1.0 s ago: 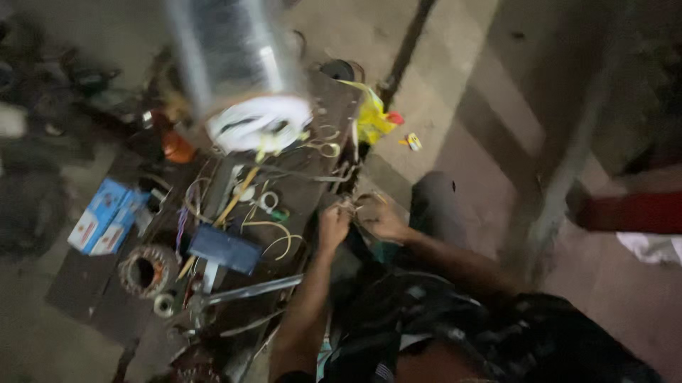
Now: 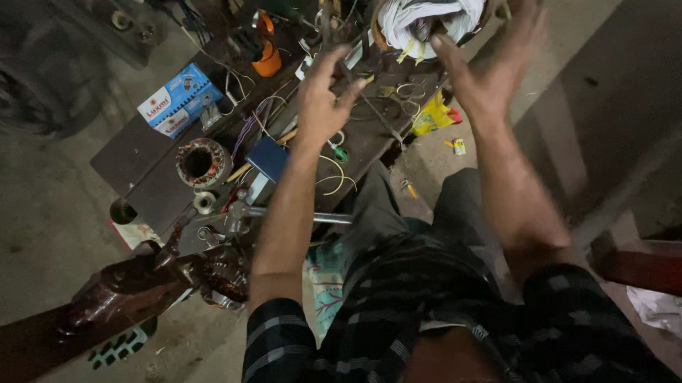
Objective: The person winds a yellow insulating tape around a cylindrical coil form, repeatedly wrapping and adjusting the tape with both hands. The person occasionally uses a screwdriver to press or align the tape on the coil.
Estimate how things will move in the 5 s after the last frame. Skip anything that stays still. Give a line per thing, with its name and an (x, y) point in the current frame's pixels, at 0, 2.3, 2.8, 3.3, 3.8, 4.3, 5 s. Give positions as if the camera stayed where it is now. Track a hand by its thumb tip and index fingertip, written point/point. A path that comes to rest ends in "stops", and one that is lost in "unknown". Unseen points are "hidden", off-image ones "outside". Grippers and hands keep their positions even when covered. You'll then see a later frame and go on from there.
green-handled screwdriver: (338, 150) (338, 150) (338, 150) (338, 150) (344, 154) (400, 146) (426, 114)
yellow insulating tape strip: hidden hidden hidden hidden (393, 186) (406, 151) (408, 125)
left hand: (363, 78)/(345, 48) (382, 61)/(363, 50) (396, 50)/(369, 46) (322, 124)/(321, 118) (342, 166)/(349, 147) (382, 152)/(387, 135) (416, 104)/(408, 90)

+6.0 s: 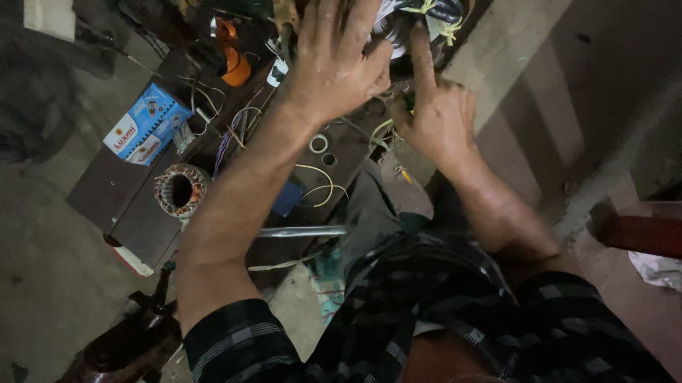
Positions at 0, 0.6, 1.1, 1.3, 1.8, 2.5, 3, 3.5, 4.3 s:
green-handled screwdriver: (409, 101) (426, 112) (421, 115) (417, 130) (422, 133) (411, 134) (402, 130) (380, 133) (378, 129)
yellow insulating tape strip: (382, 130) (412, 139) (412, 145) (413, 148) (408, 151) (400, 154) (397, 150) (378, 163) (352, 182)
left hand: (365, 58)/(368, 43) (357, 63)/(361, 28) (382, 111)/(384, 104) (397, 102)/(401, 99) (406, 93)/(409, 97) (402, 80)/(409, 94) (402, 74)/(409, 84) (394, 89)/(394, 90) (389, 94)/(385, 100)
right hand: (399, 99)/(430, 24) (433, 110)/(442, 103) (442, 120)/(443, 108) (435, 126)/(437, 119) (433, 132)/(431, 132) (418, 131)/(428, 110) (413, 126)/(423, 105) (381, 141)/(389, 117) (382, 138)/(373, 124)

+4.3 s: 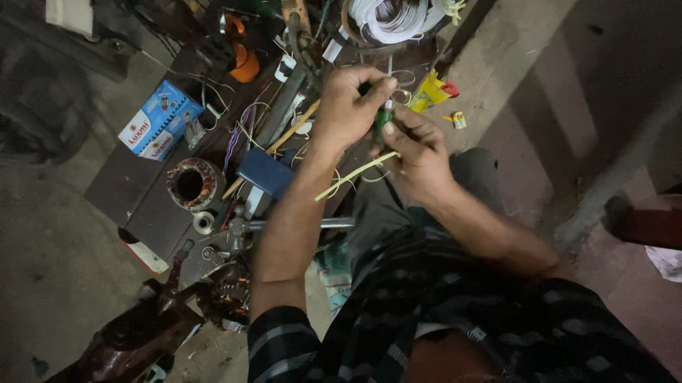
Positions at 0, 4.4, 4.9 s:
green-handled screwdriver: (386, 110) (370, 108) (368, 86)
yellow insulating tape strip: (358, 172) (327, 160) (328, 114)
right hand: (387, 127)/(377, 115) (340, 113)/(349, 111) (342, 94)/(352, 75)

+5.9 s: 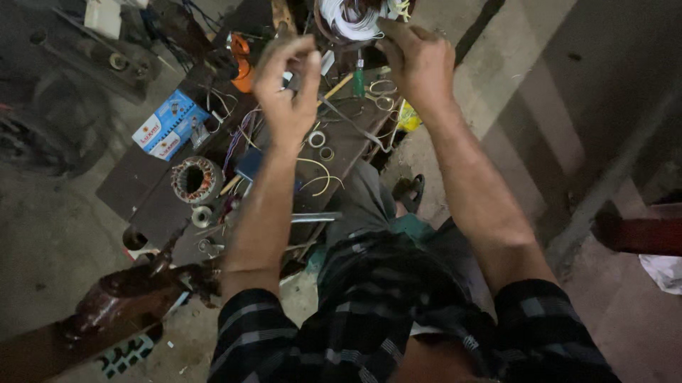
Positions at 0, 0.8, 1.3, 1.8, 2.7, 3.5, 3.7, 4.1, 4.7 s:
yellow insulating tape strip: (382, 83) (379, 95) (390, 114) (377, 70) (368, 118) (365, 119) (361, 120) (354, 127) (342, 106)
left hand: (317, 61)/(311, 47) (318, 92)/(323, 93) (367, 136)/(370, 131) (361, 104)/(356, 80) (328, 122)/(329, 114) (352, 133)/(341, 108) (357, 133)/(350, 111) (350, 135)/(346, 120) (343, 128)/(343, 120)
right hand: (383, 43)/(384, 26) (430, 99)/(423, 106) (448, 78)/(436, 87) (413, 85)/(403, 86) (411, 120)/(407, 123) (371, 128)/(370, 125) (366, 129)/(369, 124) (360, 128)/(364, 126) (351, 123)/(354, 121)

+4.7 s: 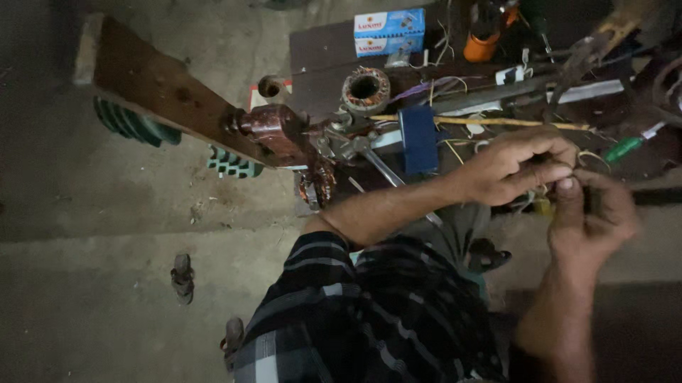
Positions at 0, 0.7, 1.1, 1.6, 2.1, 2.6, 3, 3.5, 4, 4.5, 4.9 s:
yellow insulating tape strip: (581, 160) (572, 186) (572, 189) (566, 197) (566, 192) (565, 195) (565, 187) (576, 180) (567, 183) (561, 167) (582, 164)
left hand: (562, 178)/(567, 171) (563, 184)/(571, 178) (556, 189)/(568, 179) (557, 191)/(568, 183) (560, 192)/(566, 183) (565, 190)/(566, 185) (561, 167)/(560, 167) (553, 169)/(571, 157) (550, 169)/(559, 167) (549, 167)/(556, 164) (543, 146)/(551, 137)
right hand: (568, 179)/(570, 179) (570, 192)/(582, 193) (574, 195)/(590, 196) (569, 196)/(582, 198) (562, 198)/(570, 194) (564, 193)/(572, 195) (569, 202)/(577, 204) (582, 194)/(591, 194) (572, 193)/(580, 190) (556, 181)/(559, 175) (586, 185)/(588, 191)

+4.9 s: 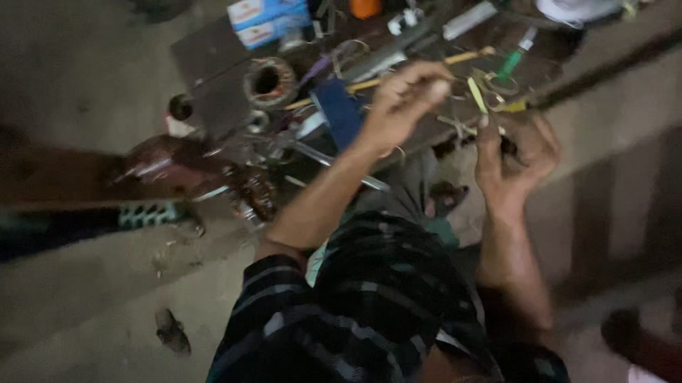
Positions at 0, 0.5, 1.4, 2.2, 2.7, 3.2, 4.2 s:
green-handled screwdriver: (515, 59) (515, 59) (523, 78) (509, 91) (481, 116) (512, 131) (392, 138)
yellow insulating tape strip: (478, 98) (566, 86) (573, 50) (573, 27) (564, 46) (565, 62) (515, 93)
left hand: (441, 90)/(447, 79) (433, 115)/(434, 111) (495, 92)/(498, 97) (500, 79)/(502, 100) (492, 101)/(505, 86) (526, 125)/(510, 122) (393, 152)/(393, 131)
right hand: (488, 118)/(492, 122) (568, 76)/(564, 73) (569, 30)/(577, 27) (567, 28)/(587, 2) (560, 62)/(581, 25) (544, 64)/(570, 46) (525, 104)/(543, 82)

